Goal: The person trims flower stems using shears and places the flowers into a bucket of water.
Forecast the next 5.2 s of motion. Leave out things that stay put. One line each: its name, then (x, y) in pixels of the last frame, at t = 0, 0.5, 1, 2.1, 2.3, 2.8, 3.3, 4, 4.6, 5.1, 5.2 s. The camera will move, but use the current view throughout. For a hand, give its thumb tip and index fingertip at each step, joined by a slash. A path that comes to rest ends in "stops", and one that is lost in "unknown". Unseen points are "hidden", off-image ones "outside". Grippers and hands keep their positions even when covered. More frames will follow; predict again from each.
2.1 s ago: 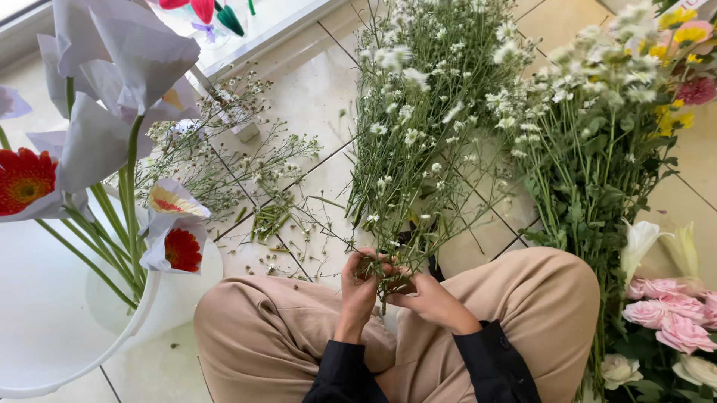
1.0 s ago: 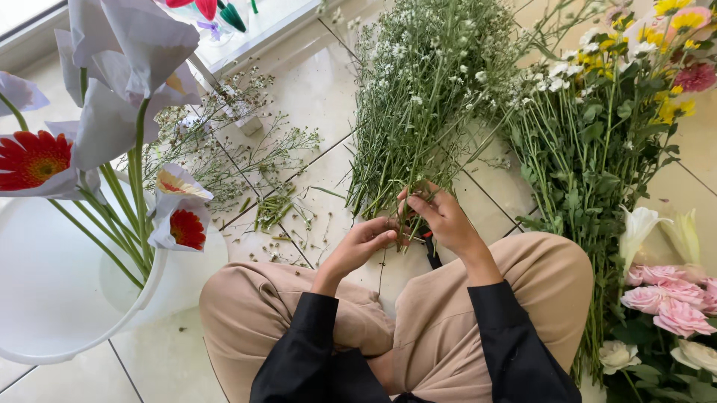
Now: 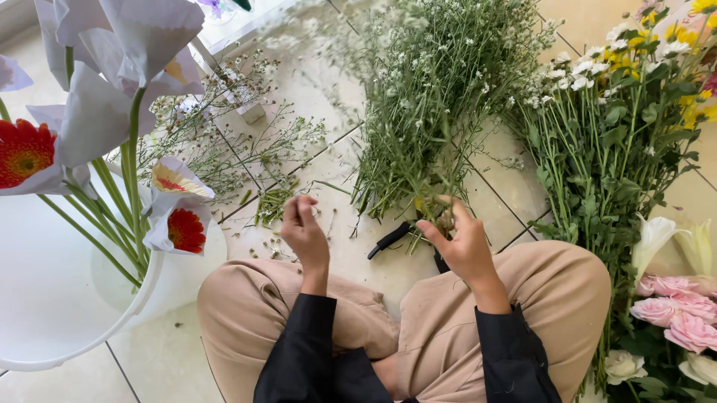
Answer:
branched stem of small white flowers: (420, 101) (454, 101) (422, 108) (460, 107) (426, 107) (404, 106) (421, 118) (412, 113) (411, 112) (440, 115) (438, 115)
left hand: (303, 204)/(318, 210) (329, 203)/(292, 185) (409, 188)/(400, 178) (325, 200)/(300, 188) (354, 194)/(359, 189) (392, 206)/(411, 181) (440, 256)/(438, 243) (426, 249)/(430, 242) (418, 246)/(422, 236) stops
right hand: (422, 229)/(432, 215) (443, 216)/(443, 214) (427, 218)/(431, 224) (440, 213)/(440, 215) (424, 222)/(423, 223) (419, 229)/(419, 215) (430, 218)/(432, 210) (422, 219)/(430, 225) (423, 217)/(428, 217) (437, 214)/(434, 207) (445, 212)/(438, 200)

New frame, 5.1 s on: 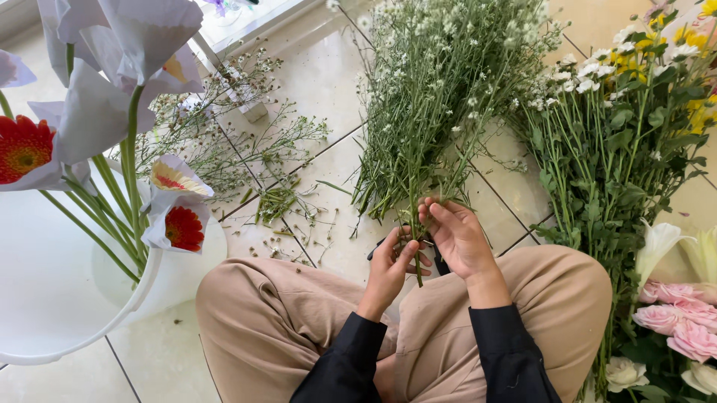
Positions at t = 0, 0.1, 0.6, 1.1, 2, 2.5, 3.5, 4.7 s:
branched stem of small white flowers: (437, 112) (435, 112) (414, 111) (397, 108) (336, 101) (326, 93) (332, 108) (323, 109)
black pruning shears: (432, 246) (432, 246) (432, 246) (432, 246) (432, 246) (432, 246) (403, 233) (338, 292)
small thin flower sprig: hidden hidden hidden (448, 174) (456, 168) (481, 112) hidden hidden
left hand: (416, 247)/(422, 239) (412, 247)/(418, 238) (407, 245)/(409, 235) (403, 235)/(401, 223) (358, 212)/(357, 202) (358, 211)/(358, 201) (361, 210)/(358, 198) (352, 210)/(360, 193)
right hand: (432, 212)/(430, 204) (441, 210)/(434, 198) (441, 209)/(440, 202) (462, 218)/(463, 215) (409, 249)/(432, 242) (433, 192)/(452, 176) (377, 270)/(428, 231) (423, 352)/(365, 292)

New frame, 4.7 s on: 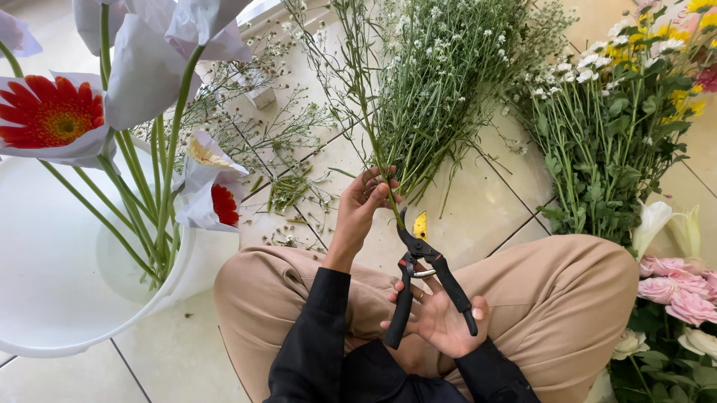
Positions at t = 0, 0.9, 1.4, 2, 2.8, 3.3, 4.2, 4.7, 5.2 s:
branched stem of small white flowers: (358, 90) (356, 108) (369, 103) (369, 107) (371, 111) (373, 114) stops
black pruning shears: (420, 257) (416, 259) (437, 230) (411, 246) (416, 239) (417, 245) (415, 243) (411, 247) (416, 244)
left hand: (387, 191)/(392, 176) (389, 191)/(384, 182) (401, 187)/(395, 174) (404, 189)/(396, 175) (408, 189)/(400, 183) (412, 190)/(401, 184) stops
right hand: (474, 324)/(406, 270) (433, 322)/(406, 267) (446, 269)/(420, 241) (409, 297)/(406, 255) (413, 285)/(407, 244) (413, 286)/(411, 250) (409, 289)/(401, 247) (403, 285)/(403, 251) (406, 282)/(414, 248)

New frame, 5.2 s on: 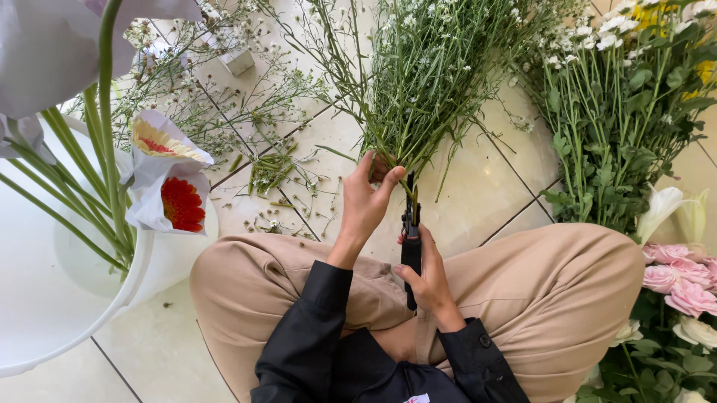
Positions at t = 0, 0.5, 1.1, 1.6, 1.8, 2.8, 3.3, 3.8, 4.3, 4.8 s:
branched stem of small white flowers: (370, 84) (365, 85) (333, 76) (325, 78) (325, 75) (320, 61) (328, 59) (351, 70) (349, 76) (354, 80)
black pruning shears: (410, 237) (410, 238) (406, 234) (433, 215) (418, 217) (374, 246) (390, 239) (403, 228) stops
left hand: (404, 173)/(392, 173) (403, 173)/(394, 177) (378, 162)/(371, 159) (375, 161)/(369, 157) (376, 161)/(371, 156) (360, 155)/(358, 146) (374, 159)/(368, 153) (393, 171)/(383, 163) (398, 171)/(388, 164) (399, 169)/(389, 160)
right hand: (398, 273)/(407, 235) (400, 274)/(404, 244) (413, 274)/(389, 236) (421, 251)/(440, 237) (419, 255)/(429, 237) (359, 283)/(336, 254) (381, 265)/(376, 233) (386, 254)/(376, 231) (386, 251)/(376, 228) (392, 244)/(390, 237)

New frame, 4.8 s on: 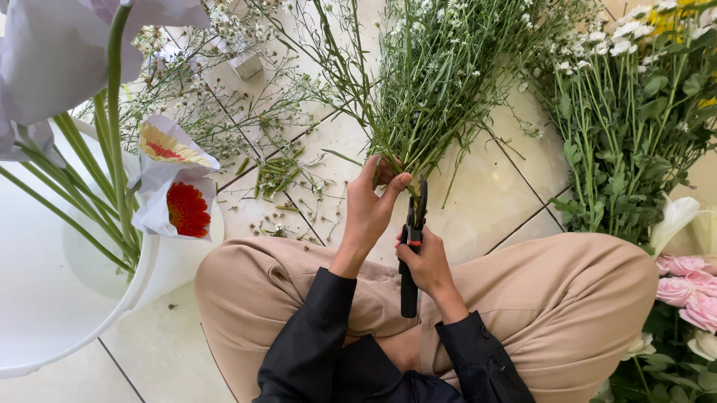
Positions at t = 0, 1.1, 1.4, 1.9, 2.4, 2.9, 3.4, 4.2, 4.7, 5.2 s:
branched stem of small white flowers: (364, 90) (362, 83) (359, 81) (369, 49) (556, 40) (640, 34) (406, 24) outside outside outside
black pruning shears: (413, 235) (421, 239) (426, 233) (420, 255) stops
left hand: (408, 179)/(398, 170) (394, 178)/(391, 174) (392, 189)/(392, 182) (413, 212)/(409, 203) (433, 240)/(427, 234) (430, 255)/(426, 236) (380, 305)/(274, 201) (9, 221)/outside (101, 255)/(62, 232) (25, 244)/(28, 252)
right hand: (399, 254)/(397, 246) (409, 257)/(416, 235) (406, 251)/(442, 232) (418, 231)/(430, 201) (421, 221)/(422, 202) (440, 205)/(429, 207) (273, 269)/(294, 221) (385, 237)/(375, 227) (386, 242)/(376, 236) (383, 247)/(375, 243)

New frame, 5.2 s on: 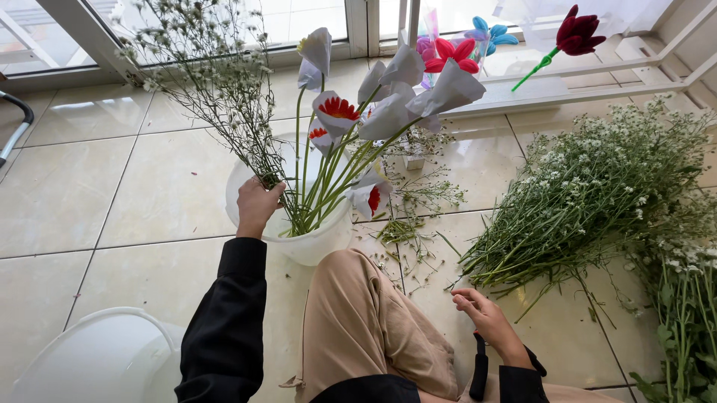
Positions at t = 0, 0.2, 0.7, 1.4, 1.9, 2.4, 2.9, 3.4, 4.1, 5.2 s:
branched stem of small white flowers: (230, 101) (238, 102) (140, 120) (29, 145) (76, 170) (46, 197) (23, 206) (55, 204) (207, 178) (223, 186)
white bucket with wrapped gerberas: (291, 199) (291, 199) (291, 199) (291, 199) (287, 183) (282, 170) stops
white plastic water bucket: (106, 362) (106, 362) (106, 362) (106, 362) (106, 362) (106, 362) (106, 326) (167, 295) (196, 283) (225, 290)
left hand: (284, 189)/(278, 194) (281, 195)/(275, 201) (205, 155)/(195, 155) (164, 186)/(155, 179) (151, 192)/(144, 183) (114, 217)/(100, 211) (94, 223)/(82, 218) (123, 228)/(107, 219) (232, 255)/(224, 248) (217, 313)/(203, 310)
right hand: (459, 303)/(451, 303) (457, 306)/(450, 305) (454, 309)/(448, 309) (294, 265)/(315, 217) (287, 228)/(307, 219) (280, 227)/(295, 181) (177, 362)/(165, 329) (253, 295)/(252, 265) (280, 274)/(279, 248) (569, 319)/(561, 309)

